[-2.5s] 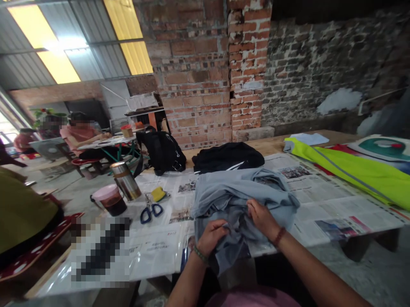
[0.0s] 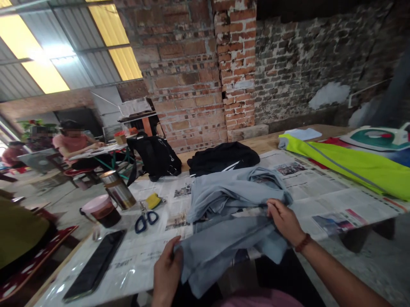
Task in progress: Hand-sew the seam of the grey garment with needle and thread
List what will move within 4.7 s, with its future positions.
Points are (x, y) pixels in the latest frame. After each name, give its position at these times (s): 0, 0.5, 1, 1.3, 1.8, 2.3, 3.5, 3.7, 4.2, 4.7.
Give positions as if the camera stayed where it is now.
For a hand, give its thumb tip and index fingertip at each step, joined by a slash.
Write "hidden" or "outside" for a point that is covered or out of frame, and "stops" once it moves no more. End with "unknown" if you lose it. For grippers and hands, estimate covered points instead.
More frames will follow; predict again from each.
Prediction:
grey garment: (236, 217) (240, 219) (239, 216) (240, 214) (233, 199) (236, 189) (220, 187) (229, 182) (236, 191) (234, 189)
left hand: (181, 248)/(180, 236) (214, 230)/(217, 220) (237, 238)/(237, 245) (233, 239)/(239, 243) (213, 171)/(214, 178) unknown
right hand: (271, 207)/(268, 207) (275, 211)/(271, 211) (269, 207)/(265, 208) (248, 208)/(244, 212) (243, 147)/(240, 149) (247, 174)/(244, 174) (251, 121)/(248, 124) (245, 137)/(242, 141) (251, 172)/(249, 175) (239, 178)/(237, 181)

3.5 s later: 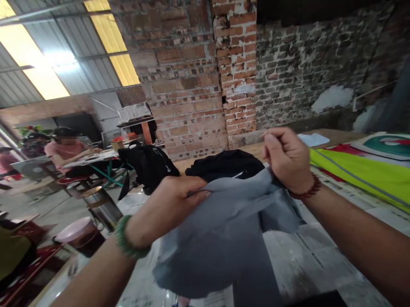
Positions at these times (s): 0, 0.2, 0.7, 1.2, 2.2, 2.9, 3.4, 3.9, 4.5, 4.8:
grey garment: (227, 232) (236, 208) (242, 213) (241, 210) (242, 208) stops
left hand: (209, 192)/(205, 200) (216, 185)/(214, 190) (230, 226)/(237, 229) (225, 227)/(227, 225) (244, 227)/(248, 231) (242, 225)/(244, 227) (243, 225)/(247, 227) (246, 225)/(250, 227) stops
right hand: (267, 136)/(261, 139) (253, 150)/(250, 154) (260, 189)/(257, 192) (246, 197)/(243, 199) (244, 211)/(235, 208) (245, 214)/(240, 218) (246, 215)/(239, 218) (243, 210)/(239, 208) (243, 209)/(248, 216) (242, 210)/(248, 217)

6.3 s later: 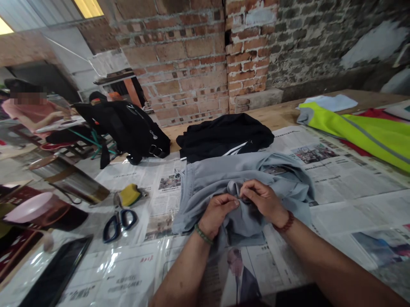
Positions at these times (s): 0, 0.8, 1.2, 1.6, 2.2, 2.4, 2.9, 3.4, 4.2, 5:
sewing needle with thread: (240, 197) (267, 175) (290, 161) (309, 163) (264, 118) (263, 107) (275, 85) (253, 130) (241, 222) (240, 220)
left hand: (242, 204)/(240, 205) (242, 208)/(242, 206) (241, 208)/(241, 205) (241, 209)/(241, 205) (242, 211)/(242, 207) (242, 212)/(242, 207) (242, 212)/(242, 208) (240, 214)/(241, 210) (236, 217)/(236, 217) (235, 219)/(239, 218)
right hand: (246, 188)/(245, 192) (279, 164)/(281, 164) (311, 156)/(313, 156) (330, 162)/(335, 159) (274, 110)/(277, 109) (271, 101)/(274, 99) (289, 78)/(290, 73) (258, 129)/(257, 128) (247, 226)/(244, 234) (246, 225)/(244, 233)

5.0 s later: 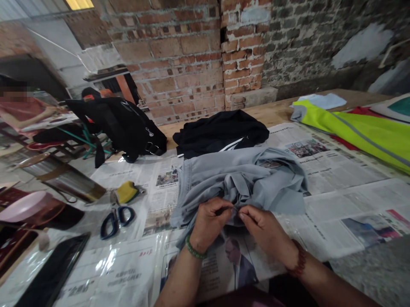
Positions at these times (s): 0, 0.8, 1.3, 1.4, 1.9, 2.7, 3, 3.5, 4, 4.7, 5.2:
sewing needle with thread: (236, 211) (234, 202) (232, 203) (233, 203) (234, 204) (234, 199) (234, 200) (234, 200) (233, 197) (235, 200) (238, 186)
right hand: (242, 215)/(240, 223) (246, 188)/(237, 175) (265, 228)/(252, 211) (268, 218)/(257, 207) (257, 206)/(254, 206) (237, 196)/(233, 197) (234, 198)/(234, 205) (235, 202)/(235, 202) (233, 189)/(233, 192) (236, 199)/(239, 200) (235, 176)/(239, 182)

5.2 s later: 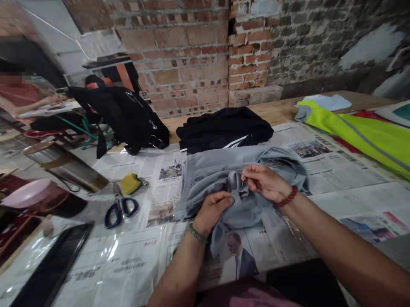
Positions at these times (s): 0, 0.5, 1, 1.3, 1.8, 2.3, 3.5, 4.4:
sewing needle with thread: (243, 182) (239, 144) (266, 95) (287, 73) (297, 59) (249, 121) (230, 188) (236, 184)
right hand: (240, 172)/(244, 178) (242, 140)/(242, 141) (270, 93)/(270, 92) (285, 77)/(283, 76) (303, 60)/(303, 56) (255, 122)/(249, 123) (237, 190)/(226, 191) (244, 190)/(234, 185)

